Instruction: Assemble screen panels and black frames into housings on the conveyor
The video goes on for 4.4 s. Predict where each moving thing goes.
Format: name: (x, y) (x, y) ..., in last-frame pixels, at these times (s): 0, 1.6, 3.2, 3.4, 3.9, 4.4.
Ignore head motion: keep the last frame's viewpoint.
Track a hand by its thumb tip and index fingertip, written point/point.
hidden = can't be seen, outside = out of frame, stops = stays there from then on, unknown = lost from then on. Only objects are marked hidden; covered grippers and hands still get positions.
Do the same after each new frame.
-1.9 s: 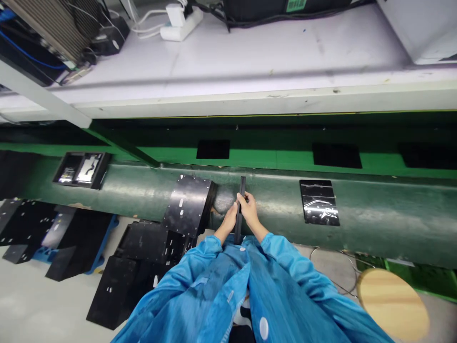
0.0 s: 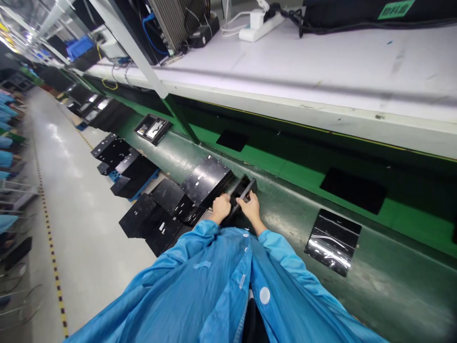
black housing cover with screws: (232, 195) (205, 178) (200, 178) stops
black slotted frame: (243, 197) (233, 171) hidden (257, 200) (257, 200) (257, 205)
glossy black screen panel: (233, 140) hidden (255, 200) stops
left hand: (226, 200)/(227, 202) (196, 172)/(193, 168) unknown

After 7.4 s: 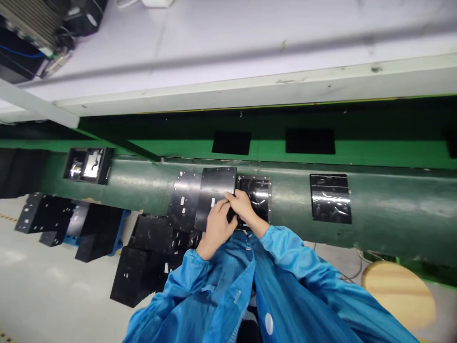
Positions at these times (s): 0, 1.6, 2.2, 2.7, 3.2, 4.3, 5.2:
black housing cover with screws: (216, 197) (253, 195) (253, 195) (253, 195) (253, 195) hidden hidden
black housing cover with screws: (185, 200) (190, 199) (165, 206) (153, 210) (171, 200) (190, 199) (190, 199)
black slotted frame: hidden hidden (182, 200) (170, 201) hidden (253, 197) (262, 198)
glossy black screen panel: (231, 143) (231, 143) (231, 143) (231, 143) (231, 143) (187, 138) (256, 204)
left hand: (232, 217)/(233, 205) (187, 197)/(172, 193) (178, 201)/(181, 192) (146, 207)/(152, 212) (151, 200)/(156, 206) (182, 136)/(177, 141) (248, 199)/(250, 203)
right hand: (231, 194)/(232, 200) (204, 203)/(205, 200) (180, 196)/(185, 185) (145, 200)/(160, 191) unknown

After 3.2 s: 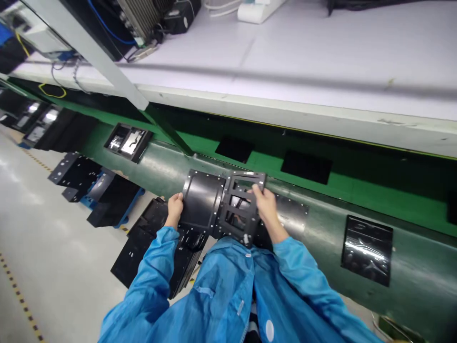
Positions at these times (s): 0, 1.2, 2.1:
black housing cover with screws: (202, 199) (216, 202) (216, 202)
black slotted frame: hidden (281, 222) (293, 227)
glossy black screen panel: (234, 149) (232, 144) (291, 233)
left hand: (181, 192)/(183, 199) (224, 140)/(218, 143) (283, 225)/(281, 229)

